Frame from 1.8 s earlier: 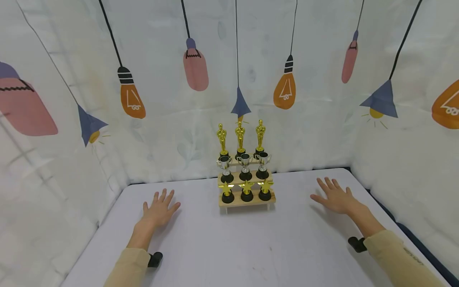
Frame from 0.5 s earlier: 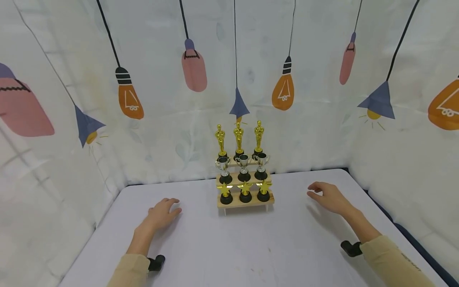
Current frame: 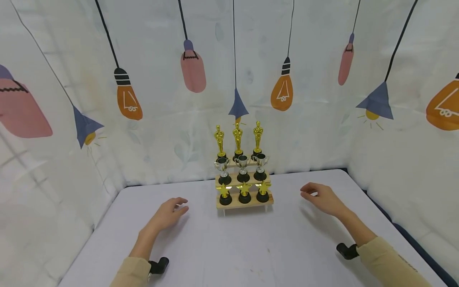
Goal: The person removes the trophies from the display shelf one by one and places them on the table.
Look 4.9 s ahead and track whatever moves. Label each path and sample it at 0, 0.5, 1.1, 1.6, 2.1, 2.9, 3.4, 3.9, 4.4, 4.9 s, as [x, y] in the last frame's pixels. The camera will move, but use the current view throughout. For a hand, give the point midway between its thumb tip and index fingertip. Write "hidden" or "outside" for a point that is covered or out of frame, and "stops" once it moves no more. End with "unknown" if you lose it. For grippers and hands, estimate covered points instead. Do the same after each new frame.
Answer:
left hand: [179, 208] [184, 207] [194, 207] [200, 206] [204, 202] [207, 202] stops
right hand: [296, 194] [290, 195] [284, 199] [277, 201] [272, 203] [265, 201] [260, 197] stops

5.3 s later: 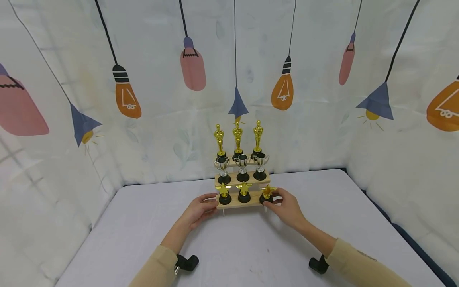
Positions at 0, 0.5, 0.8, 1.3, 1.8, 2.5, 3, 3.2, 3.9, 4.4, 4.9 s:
gold star trophy: [267, 195] [264, 199] [259, 204] [250, 214] [243, 221] [234, 224] [228, 224] stops
right hand: [260, 200] [257, 204] [251, 211] [243, 220] [235, 227] [226, 230] [221, 231] [219, 231] [218, 229] stops

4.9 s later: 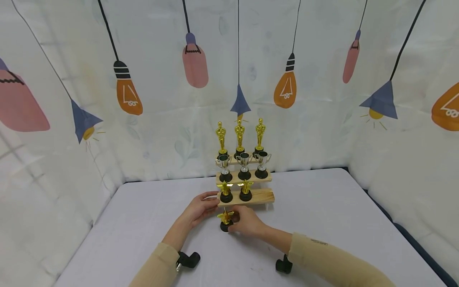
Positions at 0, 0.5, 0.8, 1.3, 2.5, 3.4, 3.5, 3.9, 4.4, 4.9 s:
gold star trophy: [245, 191] [245, 191] [245, 191] [245, 191] [245, 191] [244, 192] [244, 192] [244, 194] [244, 198] [246, 203]
right hand: [221, 226] [228, 222] [233, 217] [239, 207] [240, 196] [238, 198] [238, 198] [236, 197] [237, 203] [239, 209]

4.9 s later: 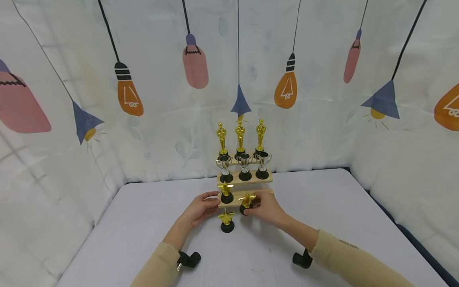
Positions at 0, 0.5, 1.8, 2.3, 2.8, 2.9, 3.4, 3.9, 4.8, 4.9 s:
gold star trophy: [247, 204] [246, 212] [247, 219] stops
right hand: [239, 210] [239, 219] [239, 225] [239, 225] [239, 223] [239, 223] [242, 225] [250, 217] [233, 201] [231, 200]

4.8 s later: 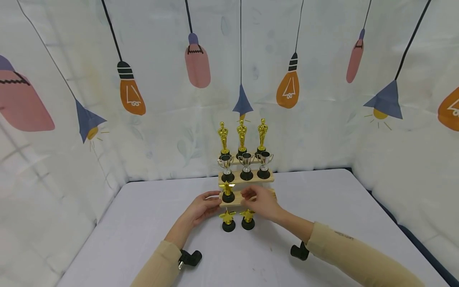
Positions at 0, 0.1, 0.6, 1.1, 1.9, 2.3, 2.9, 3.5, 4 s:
gold star trophy: [228, 192] [228, 192] [228, 192] [227, 192] [227, 193] [229, 194] [241, 194] [254, 195] [260, 195]
right hand: [235, 200] [232, 199] [226, 196] [223, 195] [219, 198] [221, 198] [233, 197] [248, 200] [254, 200]

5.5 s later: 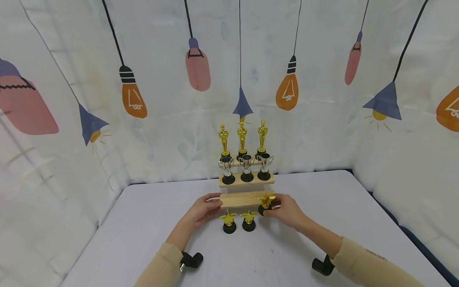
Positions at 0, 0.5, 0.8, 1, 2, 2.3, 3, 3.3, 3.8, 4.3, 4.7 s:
gold star trophy: [265, 205] [267, 212] [267, 215] [267, 216] stops
right hand: [258, 210] [259, 219] [260, 220] [260, 221] [260, 223] [260, 223] [267, 222] [270, 213] [272, 198] [268, 186] [265, 180]

